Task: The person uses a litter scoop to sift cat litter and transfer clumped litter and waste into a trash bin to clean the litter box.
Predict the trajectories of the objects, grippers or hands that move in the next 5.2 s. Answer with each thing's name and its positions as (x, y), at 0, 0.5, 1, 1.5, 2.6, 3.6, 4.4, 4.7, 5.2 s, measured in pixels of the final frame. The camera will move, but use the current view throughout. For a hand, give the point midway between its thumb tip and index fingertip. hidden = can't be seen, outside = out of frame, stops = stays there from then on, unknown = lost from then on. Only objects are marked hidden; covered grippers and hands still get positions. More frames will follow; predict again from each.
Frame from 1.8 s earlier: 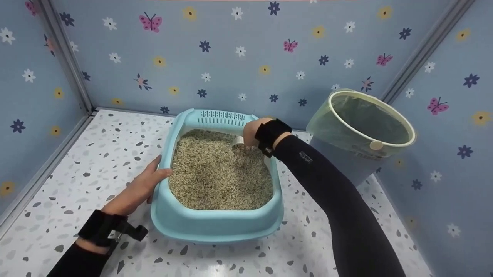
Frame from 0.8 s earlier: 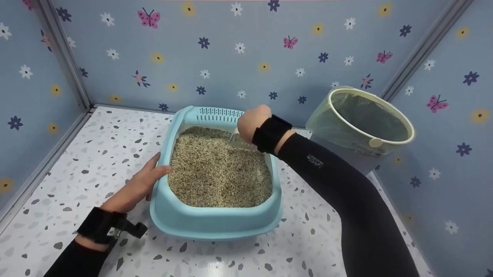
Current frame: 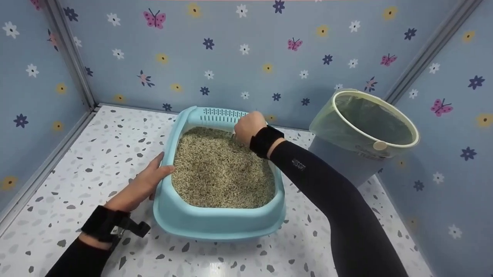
beige slotted litter scoop: (239, 142) (242, 148) (255, 149) (254, 153) (248, 169) (212, 175) (196, 169) (199, 154) (215, 137)
right hand: (239, 130) (244, 131) (247, 134) (255, 132) (254, 150) (224, 173) (216, 167) (224, 156) (240, 143)

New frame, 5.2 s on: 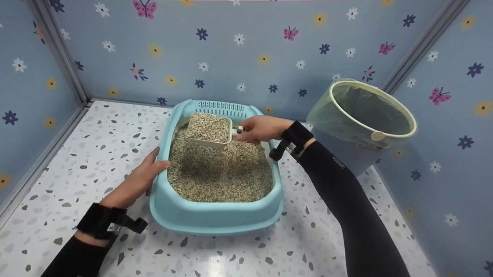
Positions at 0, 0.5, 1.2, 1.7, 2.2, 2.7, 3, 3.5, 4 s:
beige slotted litter scoop: (210, 130) (220, 131) (236, 141) (243, 146) (239, 152) (247, 150) (245, 150) (234, 149) (245, 151)
right hand: (236, 136) (248, 137) (257, 147) (265, 150) (265, 153) stops

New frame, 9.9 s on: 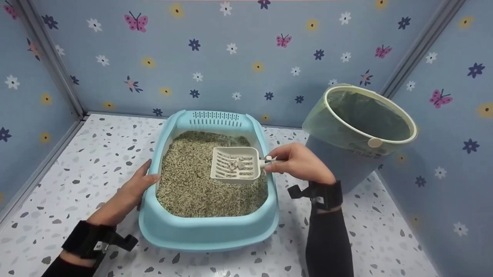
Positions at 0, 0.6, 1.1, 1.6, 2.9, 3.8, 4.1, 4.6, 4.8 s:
beige slotted litter scoop: (236, 164) (240, 159) (254, 137) (289, 111) (357, 96) (357, 108) stops
right hand: (258, 164) (262, 161) (279, 141) (314, 119) (371, 108) (377, 115) stops

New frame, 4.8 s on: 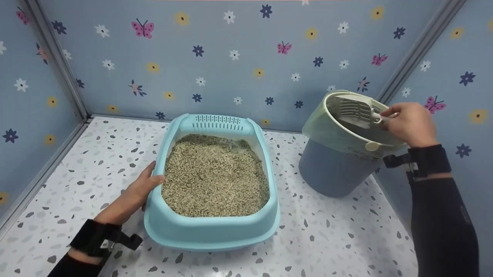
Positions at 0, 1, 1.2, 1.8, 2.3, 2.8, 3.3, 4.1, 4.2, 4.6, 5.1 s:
beige slotted litter scoop: (356, 112) (315, 93) (286, 107) (234, 157) (231, 171) (225, 174) (225, 178) stops
right hand: (375, 117) (332, 107) (307, 117) (252, 154) (246, 163) (242, 170) (239, 162) (263, 145) (262, 148) (259, 148) (264, 154)

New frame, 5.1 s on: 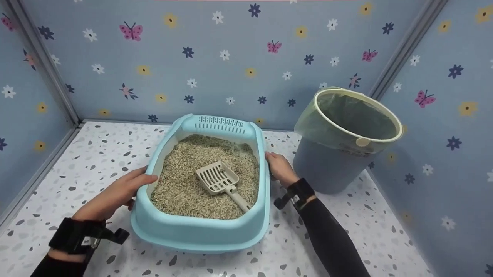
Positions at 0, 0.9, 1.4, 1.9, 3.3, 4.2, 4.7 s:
left hand: (150, 165) (146, 186) (132, 173) (123, 169) (134, 174) (130, 164) (130, 171)
right hand: (258, 153) (263, 148) (270, 159) (278, 163) (284, 160) (280, 170) (276, 161)

